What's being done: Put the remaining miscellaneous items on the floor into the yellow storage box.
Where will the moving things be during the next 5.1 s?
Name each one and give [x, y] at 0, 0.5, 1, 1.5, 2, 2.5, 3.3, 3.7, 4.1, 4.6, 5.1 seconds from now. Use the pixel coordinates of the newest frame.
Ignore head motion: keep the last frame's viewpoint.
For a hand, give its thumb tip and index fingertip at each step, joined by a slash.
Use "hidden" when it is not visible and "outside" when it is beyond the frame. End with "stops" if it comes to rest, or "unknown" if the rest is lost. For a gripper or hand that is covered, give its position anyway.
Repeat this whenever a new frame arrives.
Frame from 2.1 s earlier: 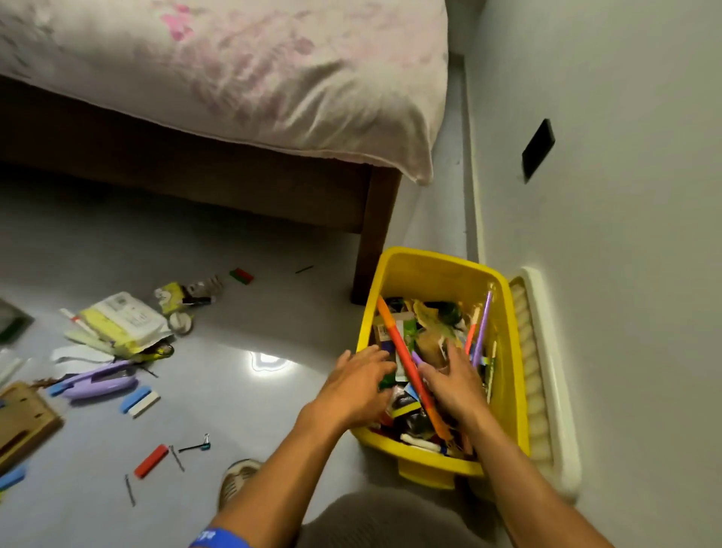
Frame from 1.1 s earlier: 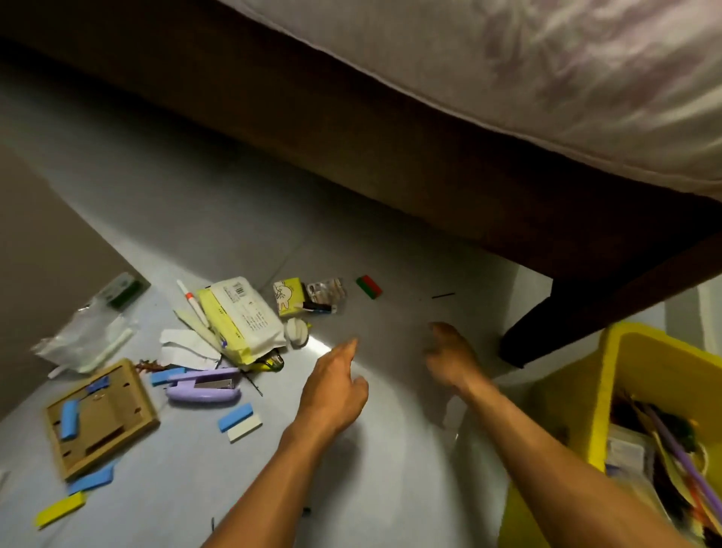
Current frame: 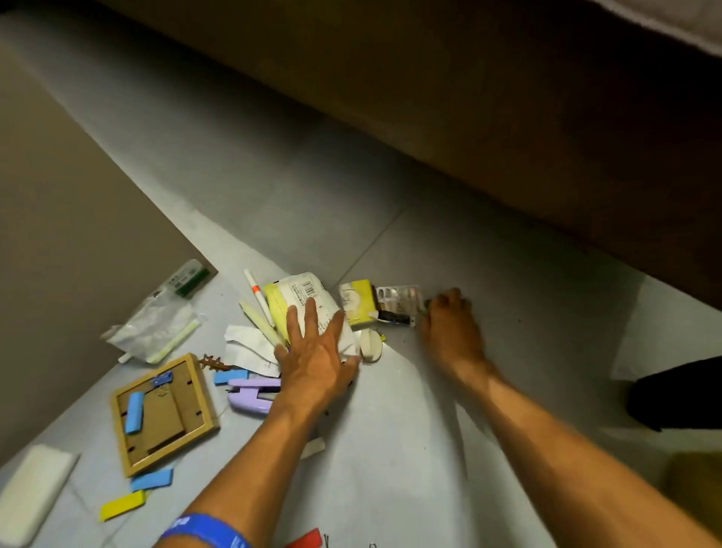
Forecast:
yellow and white wipes pack: [302, 307] [300, 370] stops
small yellow tissue packet: [358, 302] [358, 302] [358, 302] [353, 311] [491, 435] outside hidden hidden hidden hidden hidden
clear blister pack: [397, 301] [397, 301] [397, 301] [378, 315] [562, 432] hidden hidden hidden hidden hidden hidden
red and green block pair: [429, 305] [417, 312] [404, 319] [392, 326] [591, 540] outside hidden hidden hidden hidden hidden
round white plastic piece: [370, 345] [362, 328] [354, 339] [386, 383] [449, 469] outside hidden hidden hidden hidden hidden
black bobby pin: outside outside outside outside outside outside outside outside [346, 539] outside hidden
left hand: [359, 349]/[340, 305] [379, 351]/[375, 325] [357, 349]/[365, 346] [362, 327]/[345, 302] [509, 472]/[519, 431] outside outside outside outside outside outside
right hand: [430, 314]/[436, 306] [393, 347]/[401, 328] [419, 294]/[419, 298] [364, 340]/[368, 332] [560, 476]/[545, 454] outside outside outside outside outside outside/[344, 546]

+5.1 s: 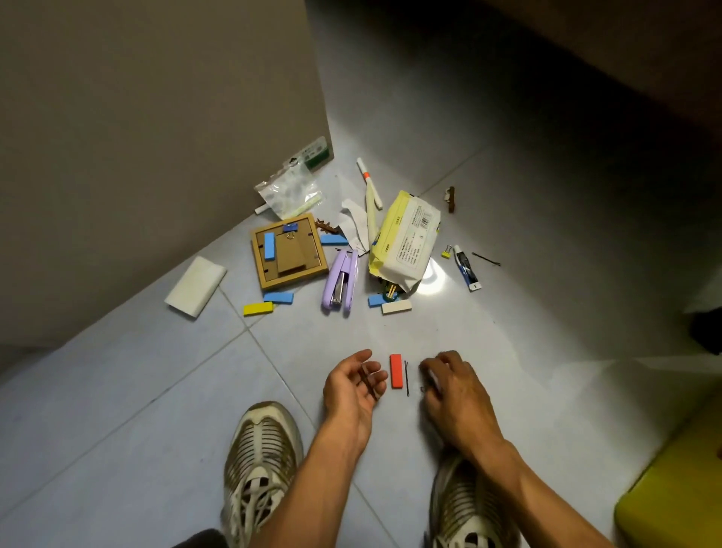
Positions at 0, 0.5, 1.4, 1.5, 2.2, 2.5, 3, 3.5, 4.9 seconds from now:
red block: [396, 371] [396, 368] [354, 352] [351, 343] [368, 317] [355, 322] [353, 327] [313, 333] [374, 296]
white block: [396, 306] [396, 306] [396, 306] [396, 306] [367, 333] [365, 351] [363, 359] [328, 366] [392, 346]
blue block: [377, 301] [377, 301] [377, 301] [377, 301] [377, 301] [377, 301] [377, 314] [377, 327] [375, 334]
yellow block: hidden hidden hidden hidden [387, 280] [387, 280] [387, 280] [387, 280] [382, 316]
dark green hair clip: [391, 292] [391, 292] [391, 292] [391, 292] [391, 292] [391, 292] [371, 320] [333, 339] [396, 307]
teal binder clip: [425, 388] [362, 379] [363, 353] [363, 350] hidden hidden hidden hidden hidden
black bobby pin: [407, 379] [406, 370] [376, 357] hidden hidden hidden hidden hidden hidden
left hand: [363, 365]/[376, 359] [339, 351]/[369, 359] [349, 335]/[378, 337] [343, 332]/[368, 332] [353, 310]/[385, 310] [351, 310]/[368, 314] [342, 313]/[366, 317] [308, 324]/[327, 322] [360, 294]/[386, 292]
right hand: [423, 388]/[419, 371] [393, 371]/[408, 372] [370, 348]/[377, 339] [382, 323]/[380, 299] [372, 318]/[374, 319] [392, 264]/[406, 258] [383, 302]/[380, 298] [363, 326]/[371, 325] [469, 271]/[484, 263]

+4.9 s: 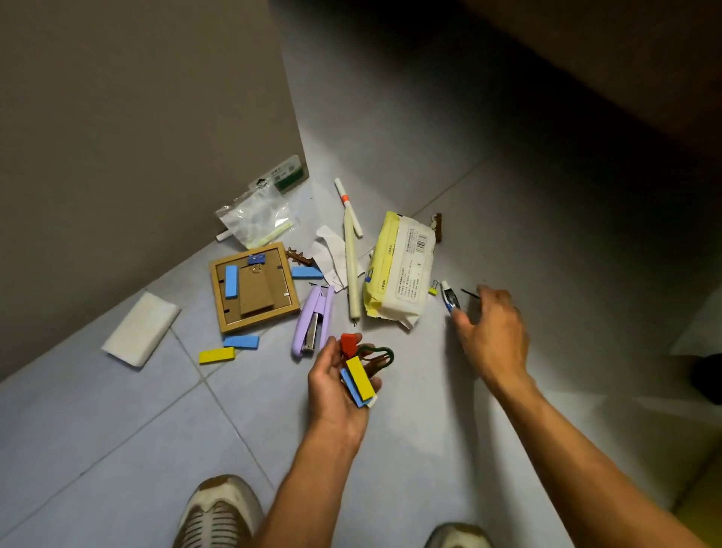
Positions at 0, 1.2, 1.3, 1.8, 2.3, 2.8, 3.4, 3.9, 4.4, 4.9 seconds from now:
yellow and white wipes pack: [399, 269] [387, 423] [389, 450] stops
cream candle: [352, 266] [352, 266] [352, 266] [352, 266] [352, 266] [352, 266] [352, 266] [352, 266] [361, 247] [396, 277]
white marker with orange band: hidden [384, 289] [384, 289] [367, 285] [389, 294] [621, 391] outside hidden hidden hidden
small dark glue tube: [450, 298] [283, 320] [285, 312] [325, 332] [352, 323] [562, 371] hidden hidden hidden hidden
red block: [351, 343] [306, 306] [316, 303] [349, 329] [376, 322] hidden hidden hidden hidden hidden
white block: [371, 401] [337, 363] [342, 361] [349, 392] [367, 390] hidden hidden hidden hidden hidden
blue block: [352, 388] [324, 354] [331, 351] [352, 366] [369, 367] outside hidden hidden hidden hidden
yellow block: [360, 377] [315, 333] [327, 329] [351, 360] [374, 357] hidden hidden hidden hidden hidden
dark green hair clip: [377, 358] [344, 320] [353, 317] [369, 346] hidden hidden hidden hidden hidden hidden
black bobby pin: [469, 293] [469, 293] [469, 293] [469, 293] [469, 293] [469, 293] [469, 293] [469, 293] [443, 318] [430, 333]
left hand: [335, 340]/[365, 339] [303, 306]/[322, 298] [315, 306]/[334, 293] [350, 342]/[356, 326] [377, 326]/[387, 321] [589, 386]/[615, 420] outside [390, 337]/[390, 319] [362, 285]/[348, 263] [400, 305]/[403, 314]
right hand: [458, 311]/[474, 302] [402, 394]/[407, 353] [415, 324]/[424, 300] [379, 305]/[384, 300] [380, 320]/[390, 328] [588, 426]/[584, 419] outside [448, 360]/[438, 343] [457, 327]/[453, 326] [441, 340]/[439, 331]

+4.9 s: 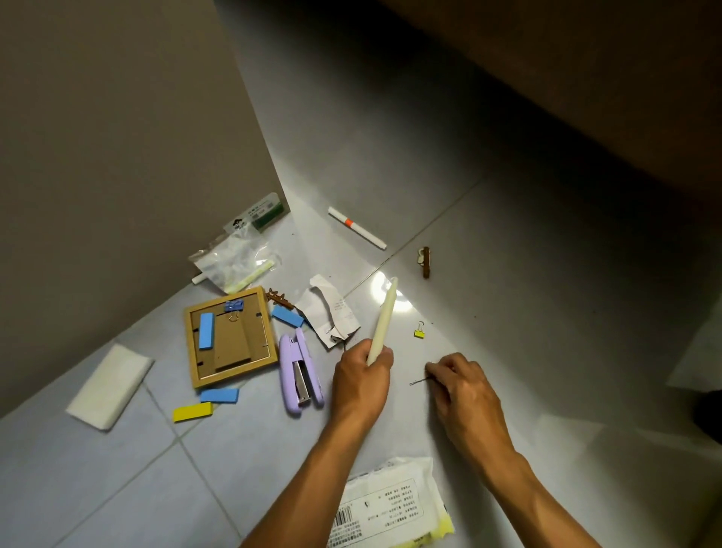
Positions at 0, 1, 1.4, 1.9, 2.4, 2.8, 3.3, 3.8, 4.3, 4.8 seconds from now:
purple stapler: [299, 372] [299, 372] [299, 372] [299, 372] [299, 372] [299, 372] [299, 372] [299, 372] [299, 372] [301, 350]
cream candle: [382, 322] [338, 295] [334, 291] [343, 276] [395, 330] [355, 348] [466, 375] outside hidden hidden
white marker with orange band: [357, 228] [357, 228] [357, 228] [417, 248] [414, 430] [409, 408] [475, 457] outside hidden hidden
brown bar hair clip: [425, 262] [425, 262] [425, 262] [425, 262] [382, 365] hidden hidden hidden hidden hidden
yellow binder clip: [420, 331] [420, 331] [420, 331] [420, 331] [444, 366] [468, 402] [508, 461] hidden hidden hidden
black bobby pin: [421, 381] [356, 313] hidden hidden hidden hidden hidden hidden hidden hidden
left hand: [388, 352]/[391, 362] [352, 293]/[360, 284] [348, 287]/[355, 278] [356, 301]/[358, 302] [390, 356]/[376, 361] [377, 385]/[374, 386] [490, 449]/[484, 468] unknown
right hand: [432, 386]/[431, 376] [417, 262]/[424, 250] [385, 281]/[398, 253] [427, 270]/[424, 259] [422, 360]/[426, 348] [446, 363]/[445, 366] [498, 440]/[492, 424] outside [541, 523]/[516, 515] [323, 330]/[336, 287]

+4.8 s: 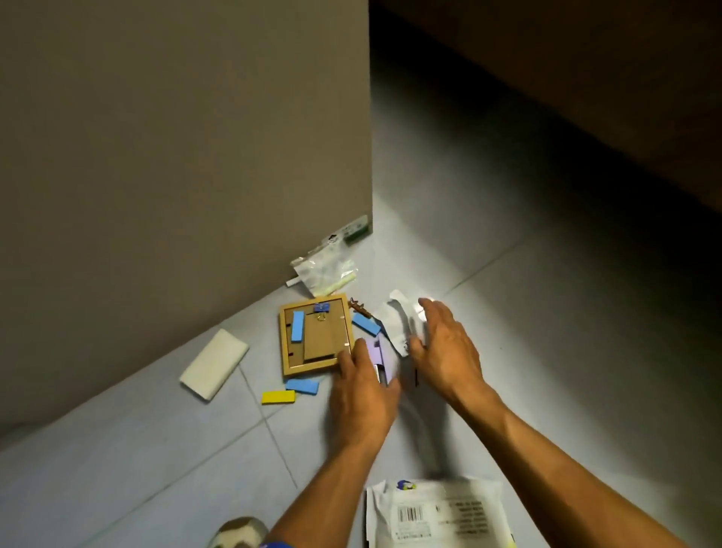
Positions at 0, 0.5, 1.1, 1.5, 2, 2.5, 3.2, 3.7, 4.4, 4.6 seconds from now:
purple stapler: [375, 355] [288, 319] [377, 360] outside hidden hidden hidden hidden hidden hidden
wooden picture frame: [317, 334] [326, 330] [439, 376] outside outside stops
blue block: [302, 385] [302, 385] [302, 385] [302, 385] [302, 385] [302, 385] [302, 385] [302, 354] [335, 363] [328, 370]
blue block: [365, 323] [365, 323] [365, 323] [365, 323] [365, 323] [365, 323] [365, 323] [378, 344] [342, 351] [336, 360]
yellow block: [279, 397] [279, 397] [279, 397] [279, 397] [279, 397] [279, 397] [289, 381] [317, 383] [355, 386] [346, 384]
crumpled white paper: [403, 319] [372, 313] [509, 366] outside outside stops
left hand: [396, 372]/[365, 337] [296, 327]/[283, 324] [407, 364]/[397, 347] outside outside [390, 411]/[388, 387] [290, 388]/[289, 374] [300, 371]/[308, 362] [323, 330]/[353, 334] [335, 340]/[346, 343]
right hand: [403, 336]/[416, 301] [370, 307]/[372, 309] [466, 374]/[455, 370] outside outside [444, 458]/[438, 435] [411, 368]/[414, 378] [374, 352]/[380, 357] [342, 342]/[335, 353] [387, 337]/[384, 344]

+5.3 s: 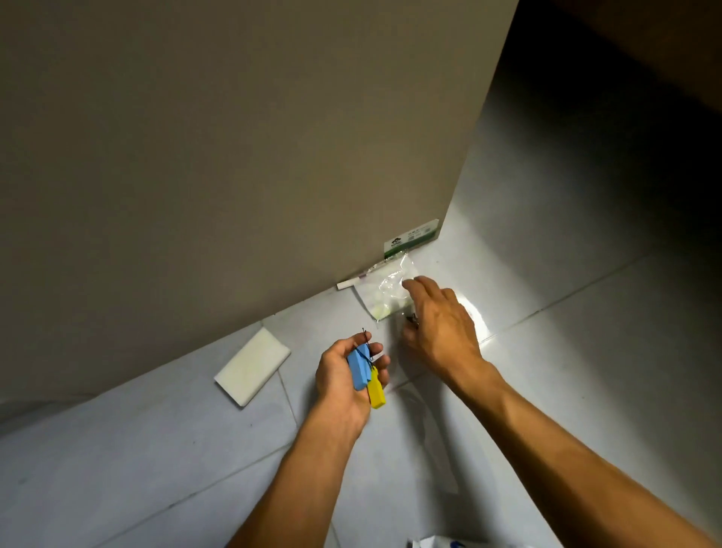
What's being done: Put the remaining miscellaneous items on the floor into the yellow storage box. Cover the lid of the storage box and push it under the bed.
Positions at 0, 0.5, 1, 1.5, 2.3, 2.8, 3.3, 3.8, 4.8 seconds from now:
yellow and white wipes pack: [451, 542] [451, 542] [451, 542] [451, 542] [451, 542] [451, 542] outside outside outside
white sponge: [253, 366] [253, 366] [212, 379] [195, 395] hidden hidden hidden hidden hidden
clear plastic bag: [387, 287] [364, 343] [263, 331] [261, 358] hidden hidden hidden hidden hidden
white marker with purple band: [352, 281] [352, 281] [393, 286] [408, 338] hidden hidden hidden hidden hidden
yellow block: [376, 389] [358, 383] hidden hidden hidden hidden hidden hidden hidden
brown spiky hair clip: [412, 320] [408, 326] [403, 333] [399, 339] hidden hidden hidden hidden hidden
left hand: [361, 340]/[376, 341] [354, 318]/[374, 333] [255, 343]/[247, 340] [246, 368]/[234, 363] unknown
right hand: [406, 319]/[404, 284] [365, 320]/[365, 326] [397, 295]/[399, 296] [419, 347]/[424, 350] unknown

